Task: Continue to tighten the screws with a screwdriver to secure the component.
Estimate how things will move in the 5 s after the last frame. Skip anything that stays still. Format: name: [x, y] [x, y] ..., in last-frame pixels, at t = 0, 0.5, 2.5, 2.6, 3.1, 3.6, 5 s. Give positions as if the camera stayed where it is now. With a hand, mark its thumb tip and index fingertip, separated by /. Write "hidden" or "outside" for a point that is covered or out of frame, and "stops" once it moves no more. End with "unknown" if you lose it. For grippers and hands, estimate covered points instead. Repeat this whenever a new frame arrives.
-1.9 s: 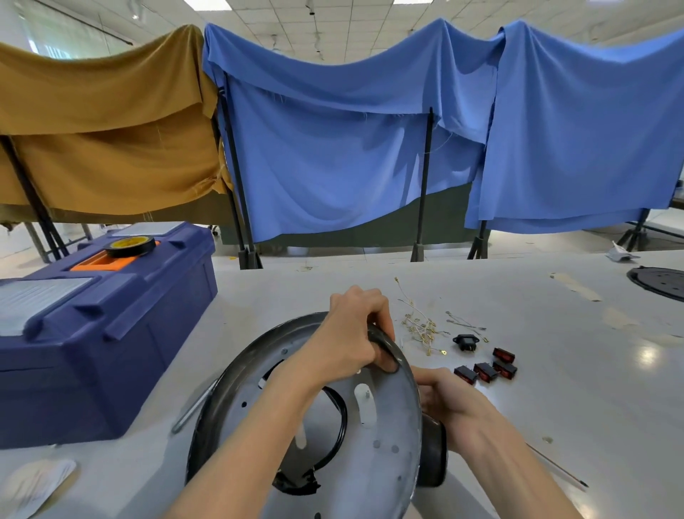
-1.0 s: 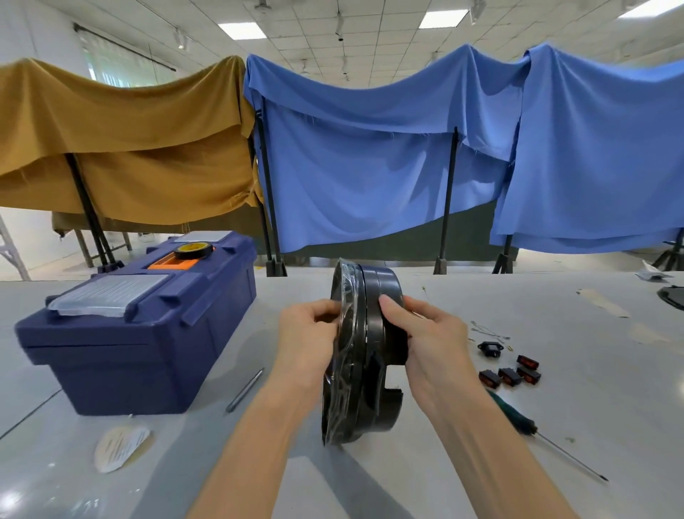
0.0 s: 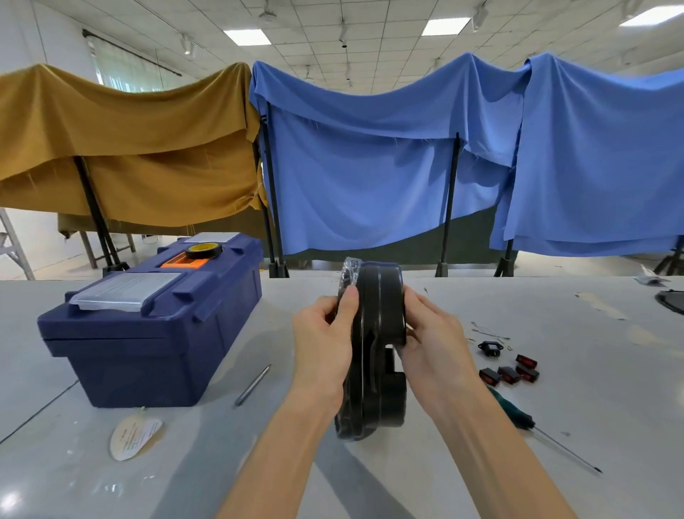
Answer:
round black cooker base with perforated metal plate: [372, 348] [361, 355] [359, 392] [359, 392] [360, 393] [398, 355] [457, 356]
left hand: [350, 286]/[366, 304] [303, 327]/[326, 333] [293, 376]/[316, 377] [294, 372]/[321, 377] [300, 373]/[322, 380] [316, 400]/[322, 403] [422, 368]/[438, 351]
right hand: [399, 290]/[378, 285] [326, 334]/[324, 303] [294, 381]/[289, 364] [295, 381]/[292, 363] [304, 375]/[305, 357] [399, 307]/[387, 296] [501, 355]/[462, 347]

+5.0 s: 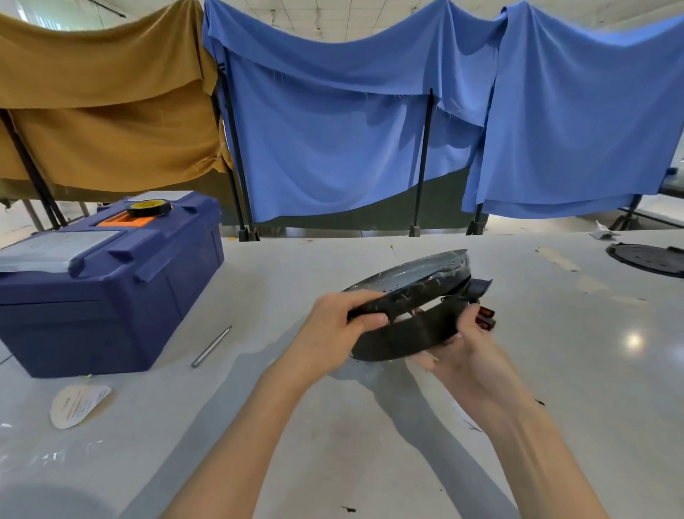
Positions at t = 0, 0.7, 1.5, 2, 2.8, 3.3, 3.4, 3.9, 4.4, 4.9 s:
round black cooker base with perforated metal plate: [415, 305] [395, 291] [391, 311] [388, 309] [390, 315] [393, 314] stops
left hand: [380, 319]/[396, 300] [354, 294]/[370, 291] [376, 331]/[379, 333] [378, 325]/[381, 328] [395, 318]/[398, 320] [402, 318]/[404, 320] [403, 319]/[404, 321] [408, 319]/[408, 321] [409, 313]/[411, 315] [409, 324]/[410, 325]
right hand: [457, 302]/[421, 297] [397, 317]/[402, 291] [419, 356]/[424, 365] [405, 333]/[415, 329] [417, 334]/[413, 335] [421, 337]/[420, 333] [424, 339]/[421, 334] [429, 341]/[423, 335] [430, 337]/[427, 334] [437, 349]/[426, 337]

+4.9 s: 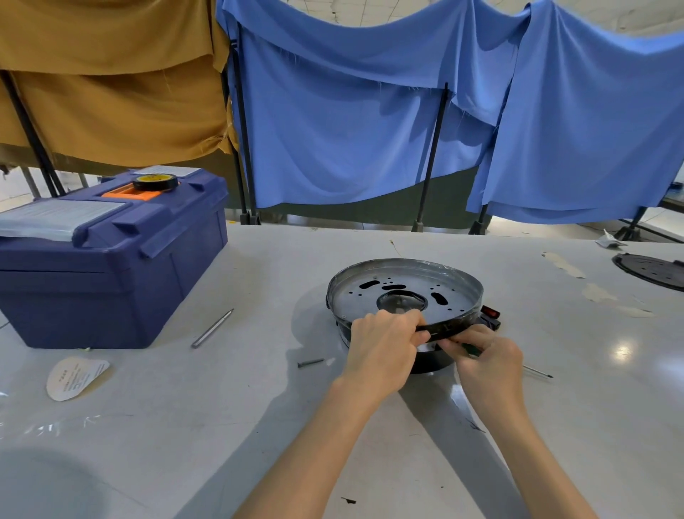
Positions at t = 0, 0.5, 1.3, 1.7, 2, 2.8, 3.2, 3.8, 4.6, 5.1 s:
round black cooker base with perforated metal plate: [405, 308] [406, 309] [406, 307] [400, 300] [392, 295] [379, 266] [371, 259] [321, 257] [330, 251] [340, 247]
left hand: [418, 318]/[419, 319] [421, 322]/[420, 322] [414, 339]/[409, 345] [401, 317]/[404, 317] [388, 320]/[393, 320] [371, 317]/[352, 275] [372, 307]/[348, 267] [320, 285]/[285, 258] [337, 285]/[305, 263] [351, 285]/[317, 257]
right hand: [443, 346]/[434, 333] [485, 343]/[481, 342] [467, 341]/[469, 348] [445, 329]/[442, 336] [429, 322]/[424, 331] [461, 329]/[453, 326] [444, 350]/[440, 347] [413, 320]/[409, 313] [328, 267]/[329, 267] [341, 270]/[348, 267]

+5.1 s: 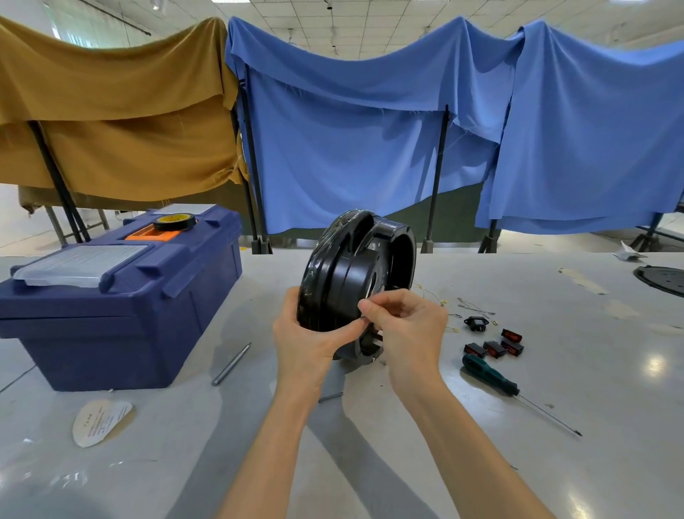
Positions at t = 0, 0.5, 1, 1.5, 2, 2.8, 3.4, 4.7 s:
round black cooker base with perforated metal plate: [356, 281] [364, 300] [377, 339] [383, 353] [385, 351] [380, 346] [379, 346] [378, 356]
green-handled screwdriver: [512, 390] [512, 390] [512, 390] [512, 390] [512, 390] [425, 370] [424, 375] [436, 356]
left hand: [369, 320]/[333, 292] [377, 348]/[354, 309] [376, 422]/[384, 369] [365, 427]/[378, 404] [389, 364]/[385, 353] [364, 335]/[374, 344] [328, 399]/[324, 391] [377, 389]/[390, 372]
right hand: [358, 304]/[365, 303] [381, 359]/[374, 346] [429, 373]/[432, 396] [443, 393]/[457, 388] [504, 346]/[497, 340] [382, 405]/[397, 371] [392, 386]/[407, 380] [396, 376]/[415, 379]

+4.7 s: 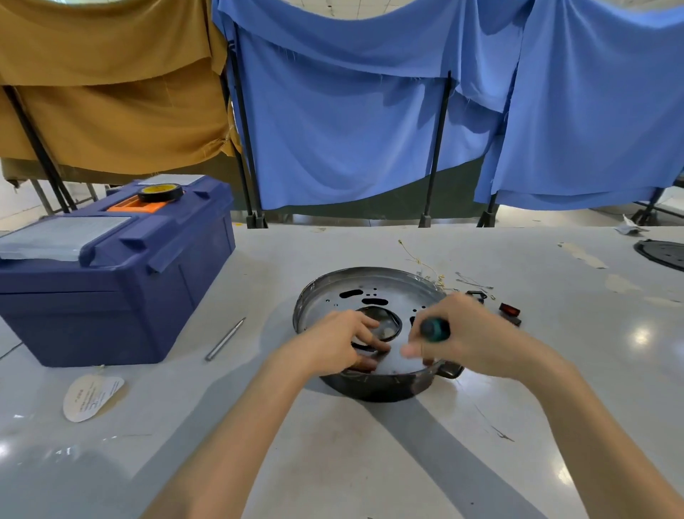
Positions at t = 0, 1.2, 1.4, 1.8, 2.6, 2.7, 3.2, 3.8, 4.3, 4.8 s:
round black cooker base with perforated metal plate: [374, 330] [372, 330] [372, 330] [370, 329] [354, 336] [345, 339] [336, 354] stops
green-handled screwdriver: [434, 330] [425, 308] [403, 301] [383, 303] [400, 303] [404, 304] [425, 301] [429, 297] [439, 307] [440, 304]
left hand: [373, 362]/[386, 346] [378, 367]/[390, 349] [377, 367]/[387, 355] [377, 360]/[391, 349] [352, 371]/[339, 346] [353, 379]/[330, 353] [378, 388]/[339, 352] [417, 355]/[417, 352] [405, 351]/[415, 350] [416, 352]/[417, 351]
right hand: [393, 350]/[412, 353] [431, 249]/[444, 290] [423, 237]/[398, 291] [392, 271]/[377, 282] [400, 258]/[398, 270] [407, 253]/[403, 269] [440, 242]/[437, 256] [464, 249]/[420, 257] [445, 293]/[462, 276] [457, 260]/[440, 261]

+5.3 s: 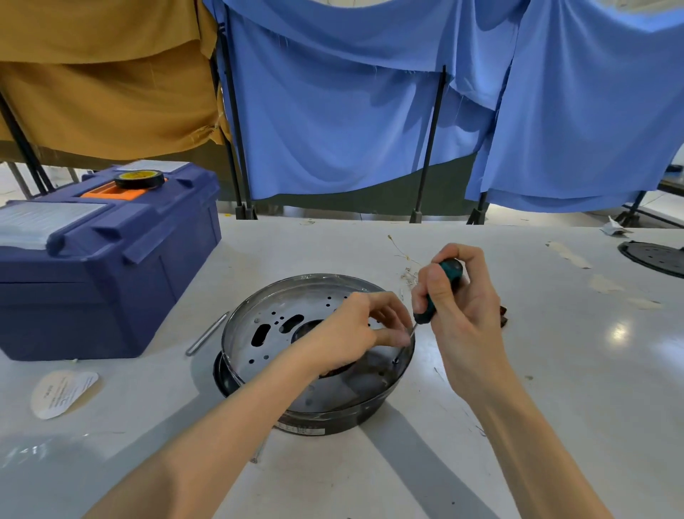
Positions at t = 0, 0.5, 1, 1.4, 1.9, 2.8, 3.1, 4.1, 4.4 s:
green-handled screwdriver: [426, 310] [418, 306] [427, 314] [426, 294] [427, 299] [427, 302] [407, 305] [410, 301] [415, 306]
left hand: [409, 336]/[412, 324] [416, 325]/[415, 339] [410, 314]/[414, 327] [423, 312]/[428, 290] [428, 310]/[431, 309] [419, 314]/[430, 307] [398, 302]/[421, 304] [404, 305]/[421, 309] [408, 303]/[423, 307]
right hand: [428, 266]/[431, 261] [410, 268]/[422, 253] [402, 269]/[412, 281] [398, 272]/[394, 271] [409, 253]/[429, 261] [415, 251]/[435, 265] [405, 264]/[397, 243] [401, 265]/[398, 227] [402, 259]/[425, 258]

